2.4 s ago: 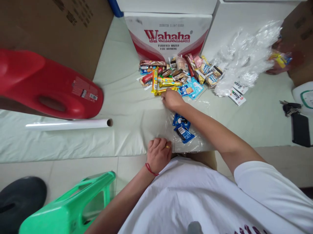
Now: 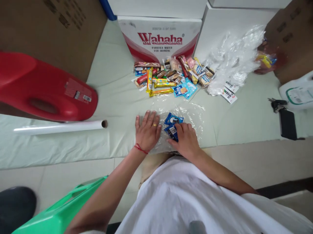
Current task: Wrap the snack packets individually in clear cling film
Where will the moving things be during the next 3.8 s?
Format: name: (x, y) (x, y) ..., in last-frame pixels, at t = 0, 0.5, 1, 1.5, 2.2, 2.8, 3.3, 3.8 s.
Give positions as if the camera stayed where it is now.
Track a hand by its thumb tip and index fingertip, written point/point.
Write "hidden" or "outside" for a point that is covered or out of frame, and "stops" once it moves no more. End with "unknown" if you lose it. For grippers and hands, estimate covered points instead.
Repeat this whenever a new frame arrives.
clear cling film sheet: (176, 127) (174, 127) (174, 127) (174, 127) (173, 128) (174, 118) stops
dark blue snack packet with barcode: (173, 133) (185, 121) (175, 118) (174, 121) (174, 121) (174, 121) (174, 121) (177, 121)
left hand: (160, 126)/(161, 116) (161, 125)/(161, 114) (161, 125)/(161, 113) (155, 128)/(154, 116) (152, 153)/(156, 152) (148, 118)/(146, 120) (134, 105)/(131, 100) (175, 125)/(178, 118)
right hand: (169, 137)/(174, 125) (184, 127)/(182, 117) (176, 123)/(174, 115) (187, 141)/(188, 124) (200, 148)/(197, 147) (201, 117)/(202, 123) (198, 113)/(202, 120) (177, 101)/(176, 96)

